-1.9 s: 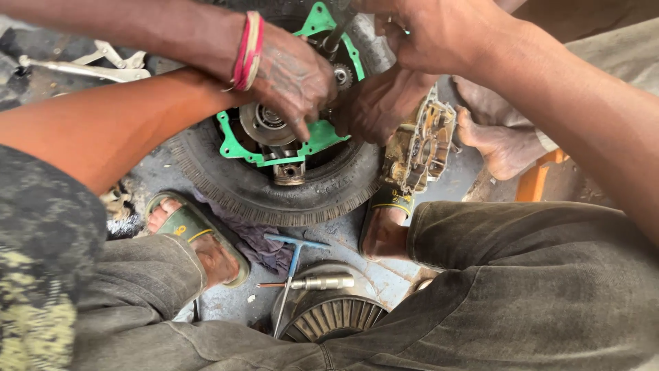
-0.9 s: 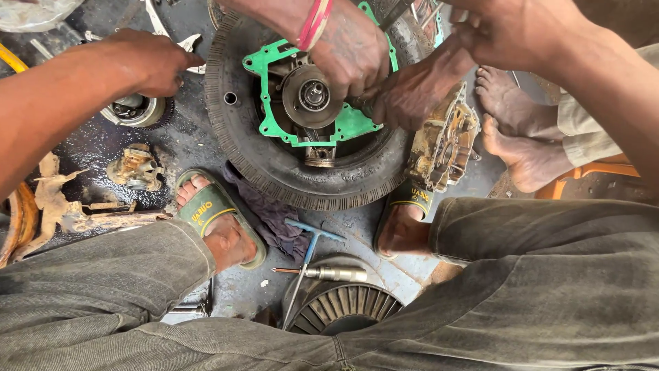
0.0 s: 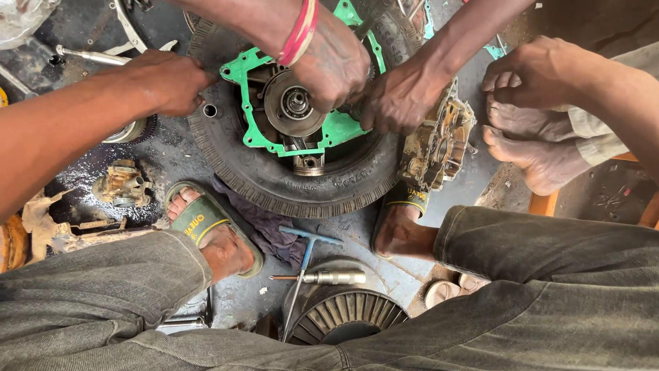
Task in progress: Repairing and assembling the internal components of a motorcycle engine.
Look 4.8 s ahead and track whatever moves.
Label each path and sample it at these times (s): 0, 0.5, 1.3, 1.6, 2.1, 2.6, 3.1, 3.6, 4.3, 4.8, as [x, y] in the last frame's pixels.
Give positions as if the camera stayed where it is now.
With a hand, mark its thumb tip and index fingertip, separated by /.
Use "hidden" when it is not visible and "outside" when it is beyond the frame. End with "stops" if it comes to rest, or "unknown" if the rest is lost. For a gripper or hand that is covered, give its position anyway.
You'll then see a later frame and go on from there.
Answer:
small steel cylindrical sleeve: [210, 110] [210, 110] [210, 110] [210, 110] [210, 110] [210, 110] [210, 110] [210, 110] [210, 110] [177, 120]
left hand: [195, 104]/[202, 87] [187, 105]/[212, 77] [187, 99]/[208, 77] [186, 95]/[204, 76] [188, 96]/[206, 77] [185, 94]/[211, 74] [184, 98]/[210, 78] [182, 97]/[212, 76] [192, 98]/[215, 83] [207, 113]/[218, 97]
right hand: [500, 95]/[492, 86] [497, 95]/[490, 86] [495, 98]/[486, 87] [490, 98]/[485, 86] [491, 97]/[483, 85] [492, 94]/[485, 82] [492, 94]/[487, 78] [490, 93]/[485, 78] [484, 88]/[482, 75] [476, 75]/[472, 64]

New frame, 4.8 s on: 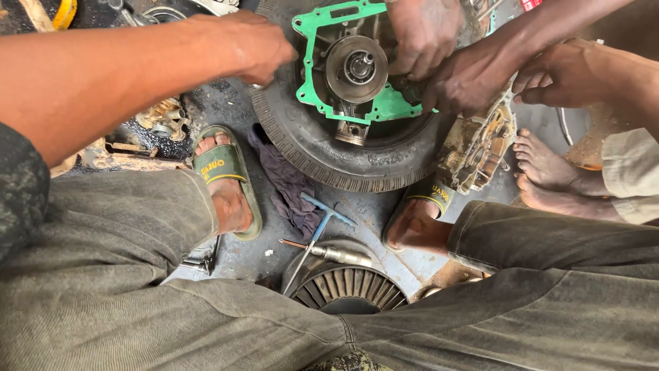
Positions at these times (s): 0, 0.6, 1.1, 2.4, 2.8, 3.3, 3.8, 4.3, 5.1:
small steel cylindrical sleeve: [240, 73] [204, 80] [197, 77] hidden hidden hidden hidden hidden hidden
left hand: [262, 77]/[274, 64] [192, 120]/[212, 105] [178, 110]/[195, 102] [202, 117]/[201, 97] [232, 130]/[246, 62] [231, 108]/[264, 93] [243, 95]/[275, 84] [250, 95]/[264, 87] [259, 95]/[276, 84]
right hand: [525, 98]/[522, 87] [554, 119]/[547, 110] [529, 116]/[520, 106] [524, 117]/[512, 104] [538, 112]/[534, 96] [552, 116]/[551, 101] [554, 119]/[552, 105] [547, 122]/[535, 109] [544, 123]/[535, 109]

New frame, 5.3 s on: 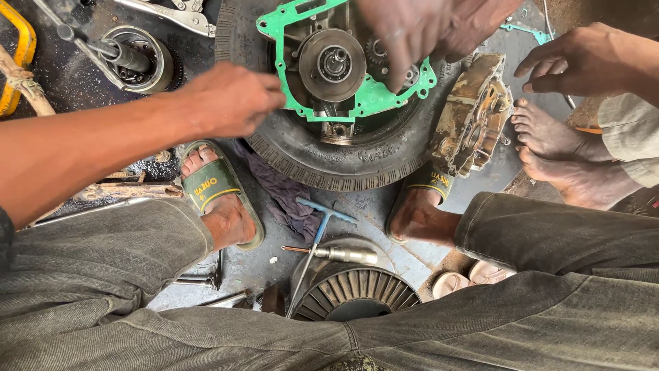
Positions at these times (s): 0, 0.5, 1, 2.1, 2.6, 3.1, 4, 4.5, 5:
left hand: [256, 112]/[279, 102] [268, 170]/[305, 153] [282, 177]/[313, 158] [297, 180]/[322, 157] [289, 146]/[302, 130] [279, 137]/[296, 119] [276, 128]/[282, 116] [284, 122]/[276, 116] [280, 125]/[282, 111]

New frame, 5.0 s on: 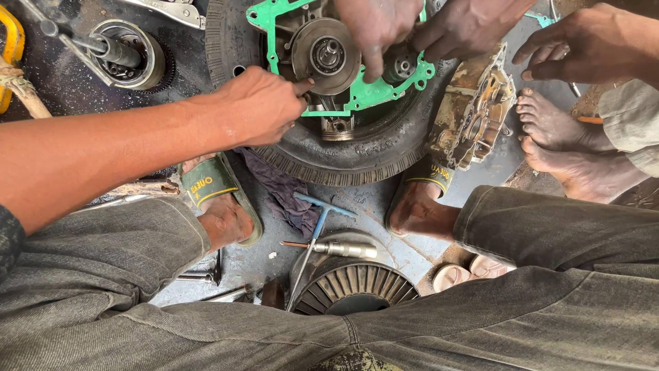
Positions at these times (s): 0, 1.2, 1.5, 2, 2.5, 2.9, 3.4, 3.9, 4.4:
left hand: [279, 121]/[281, 107] [274, 126]/[276, 110] [273, 127]/[279, 110] [274, 126]/[279, 111] [272, 125]/[271, 115] [270, 130]/[268, 121] stops

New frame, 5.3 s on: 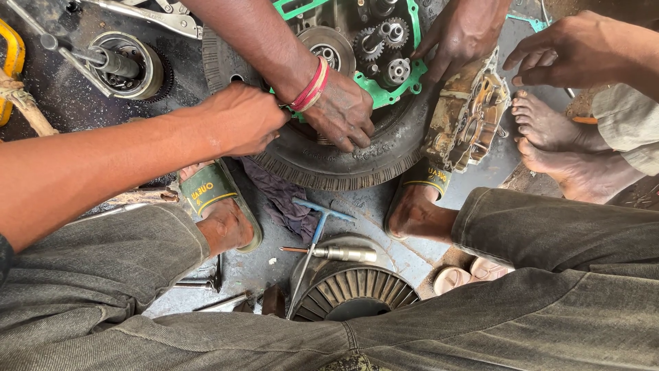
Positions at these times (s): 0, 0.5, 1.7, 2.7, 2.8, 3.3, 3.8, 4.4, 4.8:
left hand: [269, 136]/[262, 126] [269, 134]/[263, 125] [271, 132]/[276, 119] [255, 134]/[265, 93] [255, 133]/[264, 96] [253, 134]/[263, 95] [249, 136]/[257, 100] [246, 136]/[254, 103] [247, 138]/[254, 106]
right hand: [521, 78]/[515, 63] [521, 79]/[514, 64] [520, 81]/[524, 70] [526, 72]/[510, 59] [526, 72]/[510, 59] [526, 71]/[510, 58] [484, 107]/[468, 85] [444, 131]/[417, 95] [443, 131]/[417, 95]

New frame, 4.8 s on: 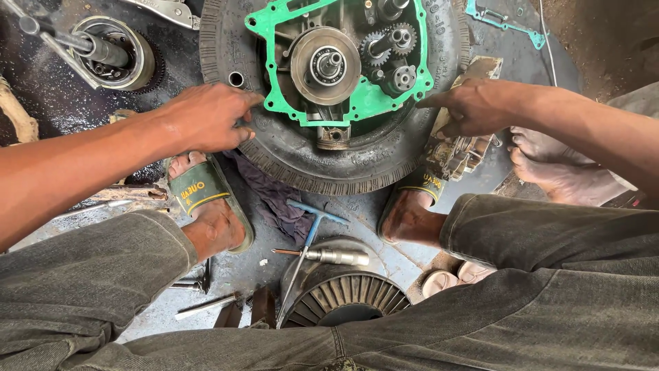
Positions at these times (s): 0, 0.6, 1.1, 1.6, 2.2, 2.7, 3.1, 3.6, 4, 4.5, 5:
small steel cylindrical sleeve: [236, 79] [236, 79] [236, 79] [239, 43] [237, 39] [231, 39] [231, 46] [231, 54] [231, 60] [242, 53] [242, 57]
left hand: [247, 135]/[256, 102] [246, 138]/[256, 103] [243, 120]/[246, 92] [226, 79]/[227, 51] [227, 85]/[245, 53] [227, 79]/[230, 47] [217, 67]/[228, 42] [221, 71]/[231, 45] [220, 68]/[231, 44] [219, 69]/[225, 37] [210, 68]/[218, 42]
right hand: [444, 136]/[419, 99] [442, 138]/[421, 100] [447, 111]/[442, 85] [447, 103]/[441, 57] [452, 105]/[441, 69] [465, 100]/[453, 69] [426, 105]/[412, 60] [394, 123]/[384, 65] [391, 122]/[382, 64] [441, 91]/[452, 56] [450, 157]/[464, 137]

